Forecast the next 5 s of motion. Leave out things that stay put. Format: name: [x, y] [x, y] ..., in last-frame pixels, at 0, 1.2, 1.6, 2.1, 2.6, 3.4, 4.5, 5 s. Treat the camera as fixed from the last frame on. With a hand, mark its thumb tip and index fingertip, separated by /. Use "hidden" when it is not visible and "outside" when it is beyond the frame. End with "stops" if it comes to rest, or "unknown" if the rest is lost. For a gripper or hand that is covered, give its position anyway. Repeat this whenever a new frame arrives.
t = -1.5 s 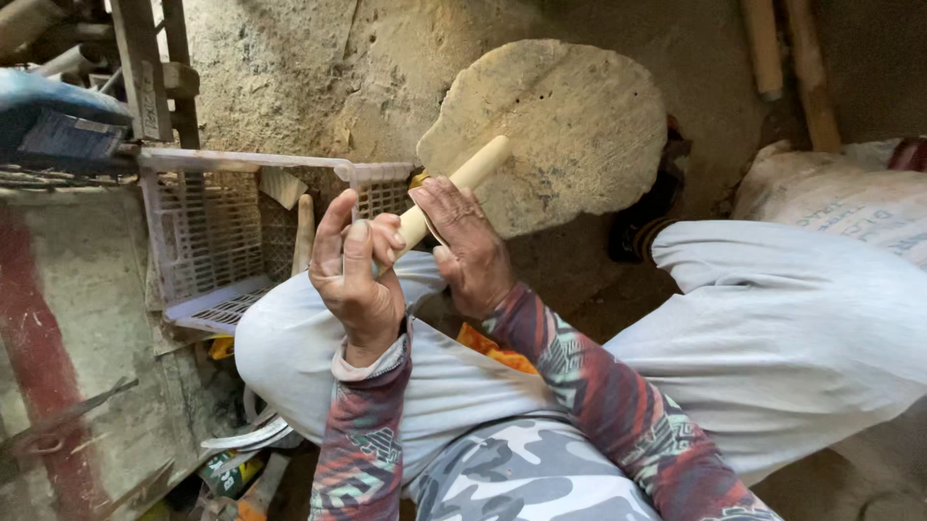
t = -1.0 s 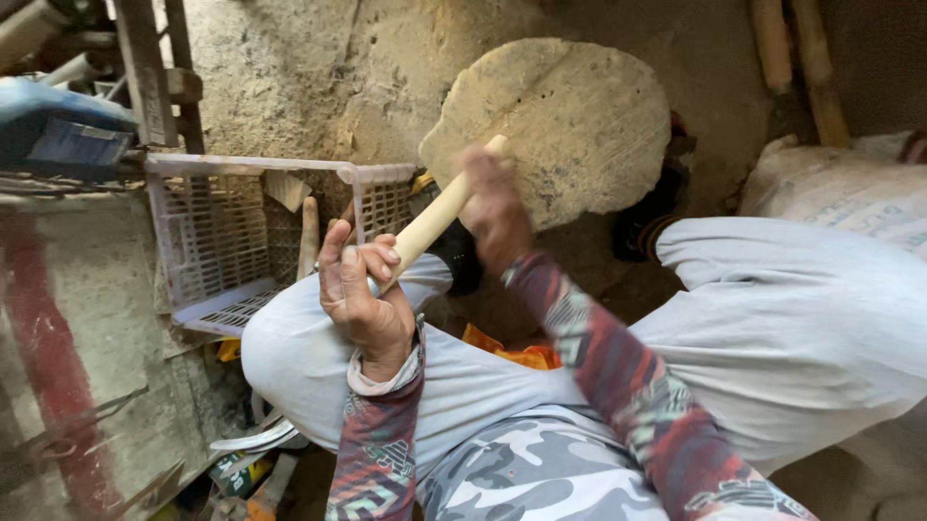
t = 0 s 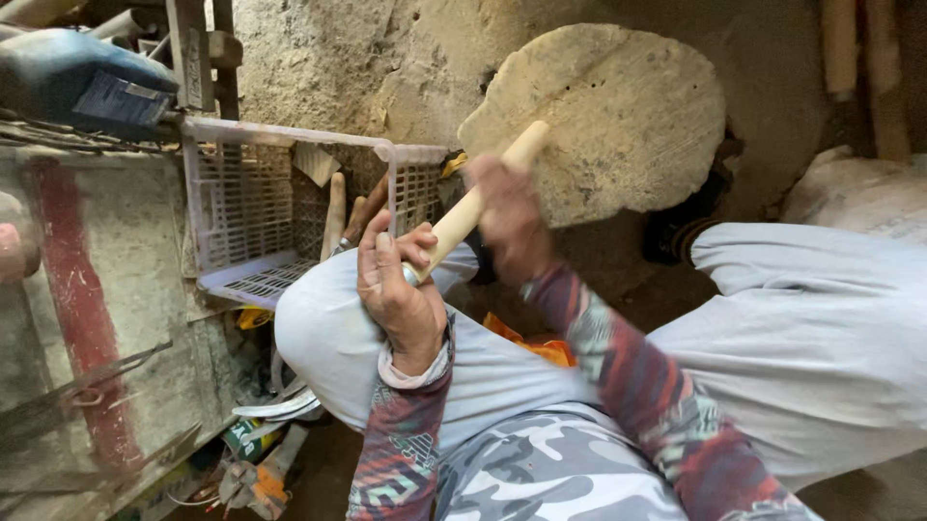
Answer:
pale wooden handle with metal ferrule: [477, 201] [465, 200] [473, 202] [474, 196] [471, 178] [500, 157] [470, 169] [478, 173]
left hand: [384, 241]/[391, 218] [365, 243]/[372, 219] [371, 245]/[377, 218] [387, 214]/[393, 187] [355, 142]/[372, 131] [470, 119]/[477, 95] [290, 155]/[355, 102] [313, 149]/[382, 97]
right hand: [499, 207]/[488, 167] [481, 235]/[474, 187] [477, 242]/[459, 196] [506, 207]/[495, 166] [500, 212]/[491, 161] [514, 204]/[505, 151] [512, 183]/[509, 144] [522, 181]/[519, 140]

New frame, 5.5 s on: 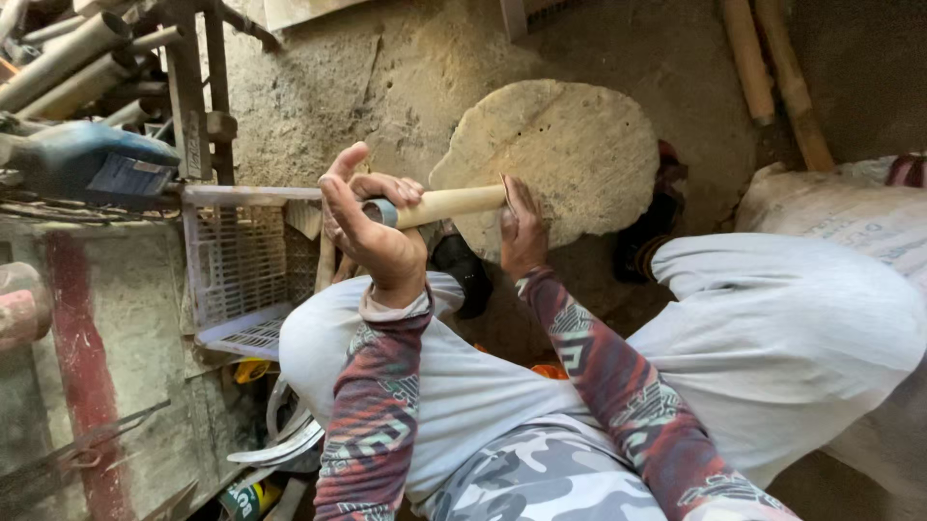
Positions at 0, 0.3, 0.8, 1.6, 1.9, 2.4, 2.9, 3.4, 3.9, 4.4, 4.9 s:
left hand: [318, 181]/[359, 145] [302, 172]/[357, 145] [323, 158]/[362, 133] [317, 166]/[357, 147] [331, 175]/[374, 152] [373, 172]/[390, 157] [306, 163]/[336, 156] [322, 162]/[341, 152] [319, 180]/[347, 155] [344, 164]/[351, 146] [300, 179]/[348, 133]
right hand: [496, 207]/[503, 172] [483, 214]/[482, 175] [507, 205]/[507, 175] [471, 235]/[463, 195] [496, 208]/[492, 169] [482, 198]/[475, 166] [491, 206]/[496, 171] [482, 213]/[476, 178] [466, 237]/[456, 193] [477, 214]/[475, 173] [478, 214]/[470, 176]

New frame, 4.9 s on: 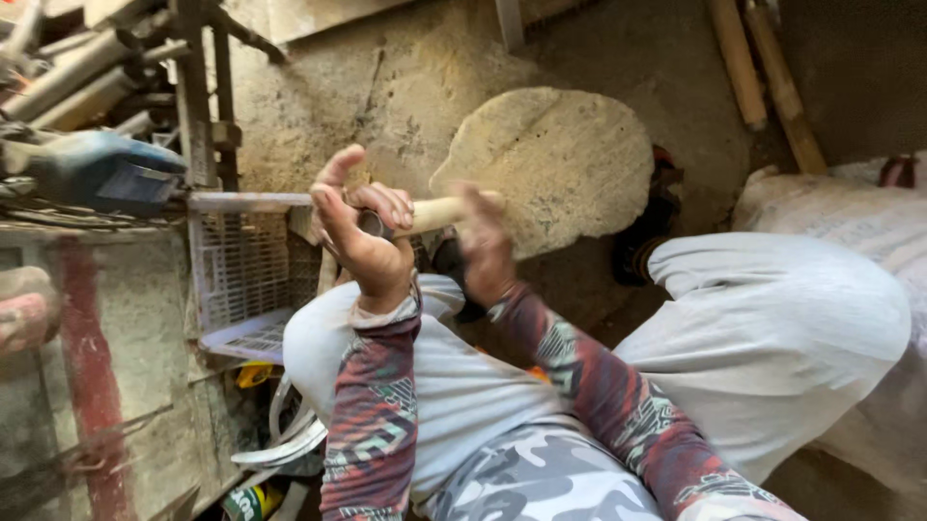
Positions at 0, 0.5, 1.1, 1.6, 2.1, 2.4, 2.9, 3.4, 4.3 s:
left hand: [310, 190]/[355, 148] [345, 174]/[358, 153] [311, 201]/[361, 154] [302, 213]/[363, 156] [313, 196]/[366, 147] [324, 175]/[359, 147] [344, 171]/[356, 151] [295, 186]/[328, 172] [297, 196]/[356, 174]
right hand: [479, 226]/[472, 190] [468, 230]/[460, 194] [471, 229]/[465, 193] [468, 232]/[463, 194] [479, 218]/[479, 185] [466, 218]/[471, 178] [466, 232]/[460, 195] [485, 224]/[484, 189] [491, 213]/[490, 178]

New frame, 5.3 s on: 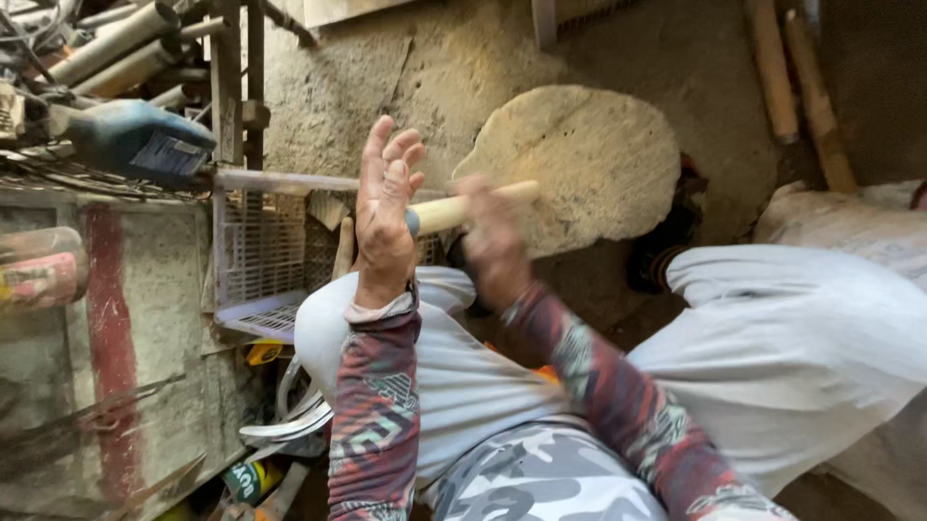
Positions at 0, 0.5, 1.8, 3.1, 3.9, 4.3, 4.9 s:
pale wooden handle with metal ferrule: [466, 207] [478, 196] [481, 199] [459, 213] [454, 216] [457, 224] [469, 199]
left hand: [397, 160]/[385, 116] [416, 162]/[405, 109] [403, 159]/[404, 90] [357, 171]/[362, 141] [340, 178]/[357, 166] [340, 195]/[365, 165] [378, 160]/[380, 142]
right hand: [482, 222]/[471, 182] [479, 226]/[462, 189] [507, 201]/[509, 162] [493, 218]/[488, 184] [479, 243]/[476, 201] [500, 225]/[502, 189] [500, 218]/[493, 181]

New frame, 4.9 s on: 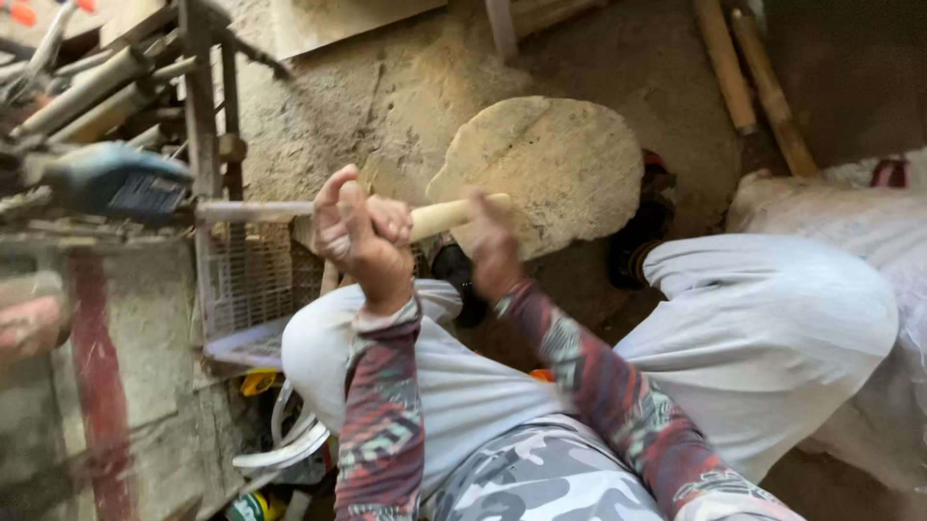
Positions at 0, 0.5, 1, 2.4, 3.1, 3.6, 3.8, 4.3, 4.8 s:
pale wooden handle with metal ferrule: [439, 217] [449, 217] [431, 222] [441, 242] [448, 238] [445, 230] [437, 237] [440, 243] [440, 232]
left hand: [346, 187]/[348, 170] [368, 207]/[373, 180] [303, 205]/[330, 193] [342, 215]/[364, 199] [356, 210]/[368, 204] [320, 212]/[343, 204] [318, 212]/[342, 200] [317, 214]/[340, 201] [326, 218]/[341, 205]
right hand: [474, 233]/[466, 197] [450, 252]/[432, 216] [470, 235]/[470, 203] [464, 250]/[457, 218] [486, 239]/[479, 208] [450, 259]/[437, 228] [479, 236]/[475, 201] [464, 246]/[450, 208] [455, 267]/[444, 229]

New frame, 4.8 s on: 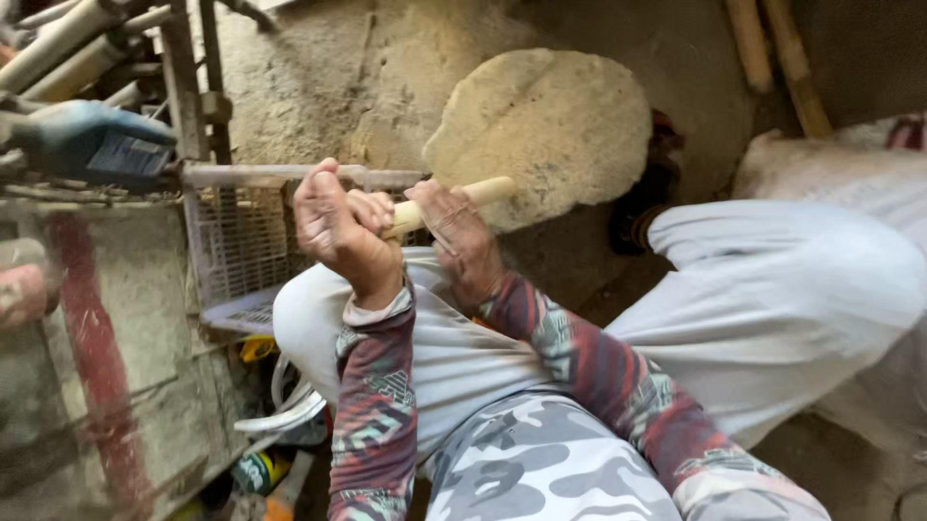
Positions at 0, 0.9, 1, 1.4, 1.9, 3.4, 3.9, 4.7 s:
pale wooden handle with metal ferrule: [440, 207] [477, 205] [477, 213] [478, 217] [480, 211] [478, 212] [463, 212] [462, 216]
small piece of sandpaper: [439, 237] hidden hidden hidden [479, 237] hidden hidden hidden
left hand: [320, 191]/[336, 177] [394, 226]/[404, 207] [400, 236]/[409, 217] [401, 249]/[413, 234] [413, 259]/[422, 244] [427, 251]/[432, 234] [384, 240]/[396, 228] [368, 237]/[384, 225]
right hand: [455, 244]/[444, 204] [515, 181]/[515, 145] [492, 219]/[483, 184] [508, 205]/[505, 169] [503, 218]/[492, 184] [524, 194]/[522, 154] [495, 216]/[484, 178] [502, 192]/[504, 157]

